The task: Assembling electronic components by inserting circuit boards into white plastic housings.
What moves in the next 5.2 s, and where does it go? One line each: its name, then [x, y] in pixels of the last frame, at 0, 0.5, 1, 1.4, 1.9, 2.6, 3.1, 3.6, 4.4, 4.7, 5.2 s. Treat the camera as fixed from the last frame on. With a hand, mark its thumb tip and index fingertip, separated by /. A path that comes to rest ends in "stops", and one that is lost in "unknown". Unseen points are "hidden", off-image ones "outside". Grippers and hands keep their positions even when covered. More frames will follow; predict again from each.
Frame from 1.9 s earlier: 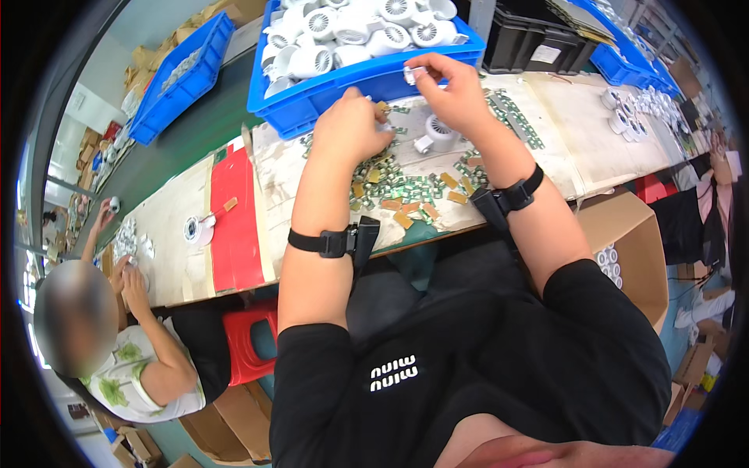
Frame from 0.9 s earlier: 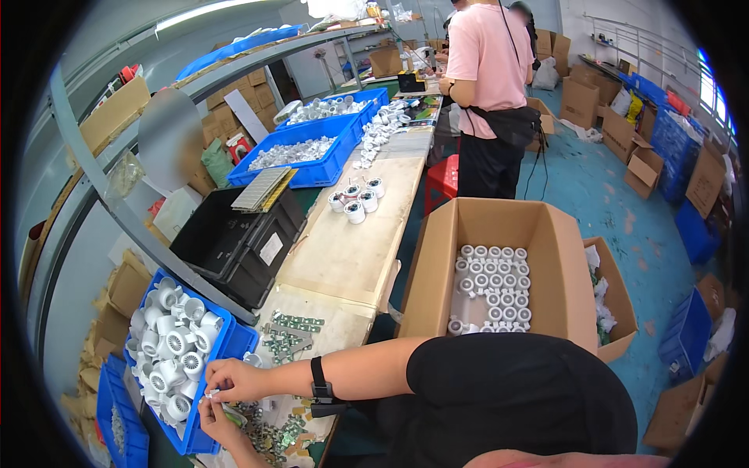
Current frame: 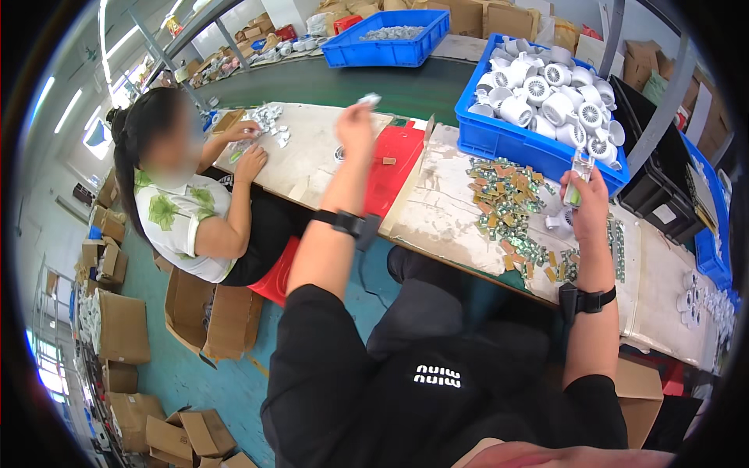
white handle shell with green battery: [577, 181] [567, 180] [571, 179] [570, 185] [581, 183] [560, 180] [571, 186] [555, 161] [550, 171] [551, 178] [552, 184]
white cylindrical motor with wires: hidden hidden hidden hidden hidden hidden hidden hidden [691, 286] [688, 283] [660, 249]
left hand: [364, 104]/[367, 109] [364, 81]/[365, 77] [566, 168]/[568, 163] [561, 168]/[560, 166] [563, 170]/[567, 168] [559, 154]/[556, 147] [562, 169]/[564, 163] [548, 143]/[550, 136] [551, 143]/[549, 141] [556, 152]/[556, 150] [560, 162]/[566, 160]
right hand: [571, 173]/[572, 162] [558, 199]/[561, 162] [556, 189]/[570, 154] [572, 175]/[562, 180] [588, 173]/[570, 175] [576, 172]/[566, 154] [574, 170]/[577, 160] [594, 191]/[596, 185] [676, 294]/[686, 295] [678, 295]/[687, 298] [657, 243]/[662, 251]

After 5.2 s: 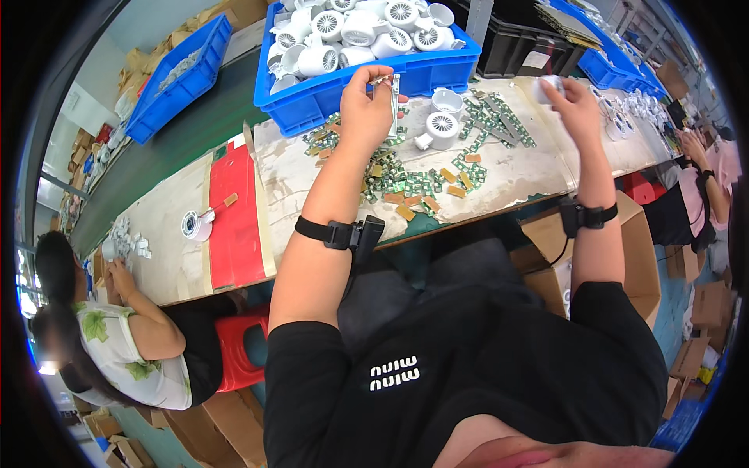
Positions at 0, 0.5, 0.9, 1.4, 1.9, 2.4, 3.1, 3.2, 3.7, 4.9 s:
white handle shell with green battery: [393, 105] [393, 117] [402, 108] [403, 109] [408, 95] [416, 95] [418, 103] [420, 104] [460, 107] [458, 134]
white fan housing: [446, 102] [450, 101] [435, 89] [435, 93] [435, 125] [434, 131] [439, 136] [441, 135] [421, 118] [430, 113]
white cylindrical motor with wires: [549, 89] [455, 92] [445, 86] [446, 89] [445, 124] [447, 131] [451, 136] [453, 136] [432, 119] hidden
left hand: [387, 80]/[392, 73] [391, 93]/[408, 82] [437, 104]/[423, 77] [444, 120]/[424, 75] [416, 91]/[432, 90] [394, 81]/[410, 99] [400, 86]/[419, 99] [402, 85]/[421, 99] [382, 76]/[404, 84] [425, 109]/[424, 106]
right hand: [543, 86]/[552, 90] [440, 102]/[463, 99] [447, 110]/[443, 69] [444, 113]/[435, 70] [444, 123]/[424, 90] [433, 99]/[430, 90] [426, 114]/[421, 96] [426, 114]/[422, 99] [459, 74]/[459, 74] [442, 99]/[442, 99]

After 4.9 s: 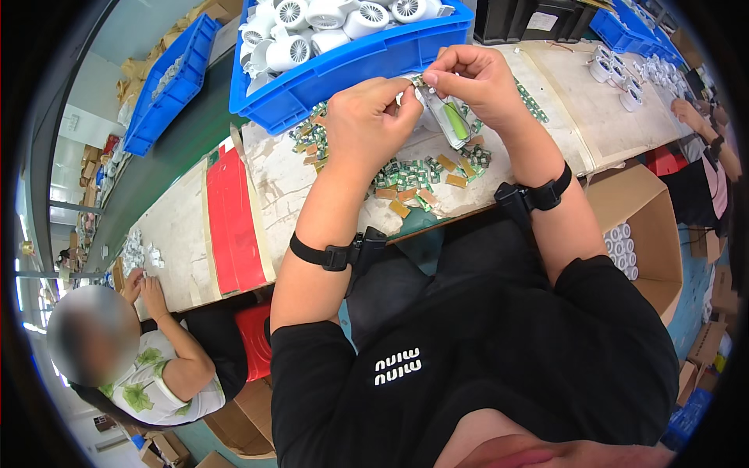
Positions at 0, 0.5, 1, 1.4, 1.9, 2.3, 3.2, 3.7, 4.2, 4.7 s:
white handle shell with green battery: [449, 118] [437, 125] [441, 128] [445, 131] [432, 126] [351, 155] [167, 257] [167, 257] [167, 257] hidden
white fan housing: [435, 112] [435, 112] [435, 112] [435, 112] [435, 112] [435, 112] [433, 88] [360, 88] [400, 70] [406, 77]
white fan housing: [401, 105] hidden hidden hidden hidden [228, 139] [167, 292] [167, 292] [167, 292] hidden
white cylindrical motor with wires: hidden hidden hidden hidden hidden [244, 131] [172, 285] [172, 285] hidden hidden
white cylindrical motor with wires: hidden hidden hidden hidden hidden hidden hidden hidden [460, 51] [423, 76]
left hand: [408, 92]/[408, 88] [407, 93]/[407, 92] [407, 98]/[406, 96] [406, 93]/[408, 90] [400, 92]/[401, 92] [212, 139]/[214, 142] [257, 156]/[240, 128] [317, 68]/[348, 65] [412, 75]/[404, 47] [428, 84]/[415, 49]
right hand: [427, 78]/[429, 78] [425, 82]/[428, 85] [423, 92]/[434, 98] [425, 88]/[432, 94] [419, 87]/[420, 90] [477, 37]/[468, 46] [433, 54]/[412, 80] [595, 73]/[608, 57] [481, 73]/[480, 35] [432, 103]/[422, 57]

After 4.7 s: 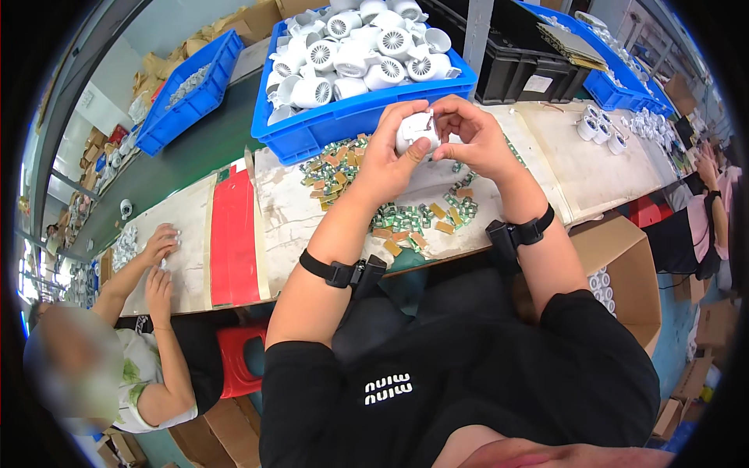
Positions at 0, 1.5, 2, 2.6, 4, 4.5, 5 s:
white fan housing: [415, 133] [408, 161] [408, 152] [409, 151] hidden [184, 240] [184, 240]
white cylindrical motor with wires: [428, 132] [408, 173] hidden hidden hidden [180, 237] [180, 237]
small green circuit board: hidden [442, 133] [434, 137] [433, 137] hidden [205, 215] [205, 215]
white fan housing: hidden hidden hidden hidden hidden [340, 90] [396, 94]
left hand: [432, 140]/[424, 107] [426, 132]/[428, 130] [427, 141]/[428, 139] [425, 143]/[423, 142] [221, 222]/[197, 207] [337, 97]/[331, 78] [388, 104]/[395, 66]
right hand: [433, 157]/[430, 115] [455, 126]/[452, 126] [447, 134]/[443, 130] [444, 137]/[438, 138] [569, 149]/[570, 135] [595, 135]/[602, 118] [490, 122]/[502, 85]

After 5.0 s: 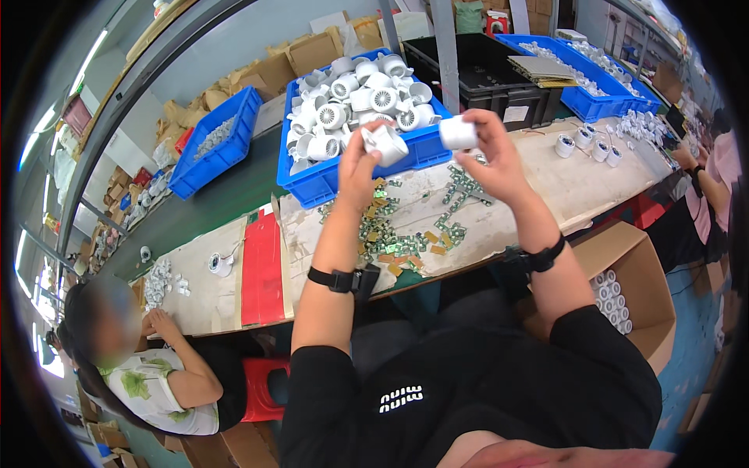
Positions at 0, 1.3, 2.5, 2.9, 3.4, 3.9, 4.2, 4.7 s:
white fan housing: [385, 144] [390, 191] [376, 185] [328, 172] [328, 171] [339, 170] [375, 186] [397, 197]
white cylindrical motor with wires: [458, 132] [399, 188] [385, 188] [338, 175] [338, 172] [349, 175] [383, 188] [402, 204]
pile of small circuit boards: [392, 232] [392, 232] [392, 232] [366, 226] [364, 215] [375, 217] stops
small green circuit board: hidden hidden hidden hidden hidden [433, 245] [426, 215] [413, 169]
left hand: [379, 153]/[382, 122] [370, 160]/[386, 158] [347, 157]/[365, 149] [294, 163]/[303, 150] [291, 157]/[300, 139] [303, 147]/[313, 136] [359, 145]/[367, 143] [406, 171]/[408, 172]
right hand: [460, 156]/[464, 123] [446, 196]/[433, 186] [452, 242]/[449, 208] [388, 230]/[396, 187] [366, 268]/[346, 246] [419, 232]/[403, 217] [439, 237]/[441, 232] [422, 160]/[421, 164]

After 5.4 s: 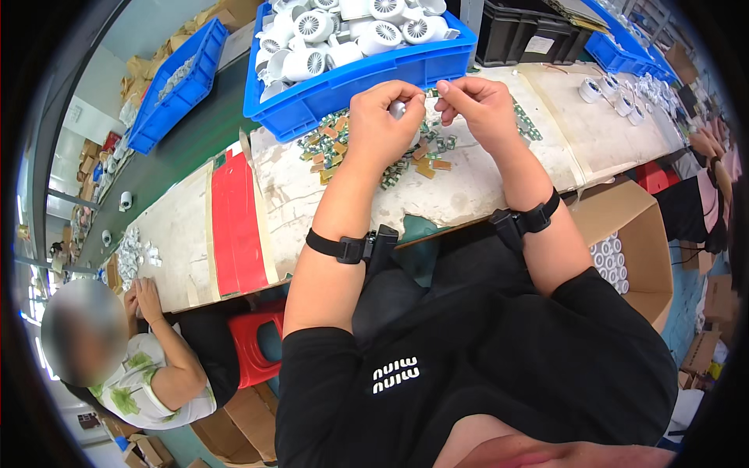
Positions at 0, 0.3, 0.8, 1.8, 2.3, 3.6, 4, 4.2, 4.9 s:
white fan housing: [405, 123] [406, 128] [415, 116] [221, 218] [183, 247] hidden [181, 260] stops
small green circuit board: [431, 92] [432, 96] [437, 100] [242, 185] [190, 221] stops
white cylindrical motor with wires: hidden hidden hidden [552, 88] [524, 141] [457, 113] [419, 87] [416, 96] [421, 115]
white fan housing: hidden hidden hidden hidden hidden [395, 100] [394, 94] [397, 101] [410, 118]
left hand: [421, 101]/[419, 99] [422, 102]/[420, 104] [426, 104]/[419, 109] [195, 239]/[171, 222] [200, 239]/[172, 248] [396, 109]/[399, 79] [421, 106]/[405, 73] [426, 113]/[408, 76] [394, 85]/[404, 62]
right hand: [440, 87]/[439, 97] [442, 93]/[440, 103] [445, 97]/[438, 100] [557, 100]/[561, 78] [527, 157]/[537, 129] [450, 125]/[448, 86] [432, 110]/[426, 64] [430, 119]/[421, 76] [434, 128]/[424, 78]

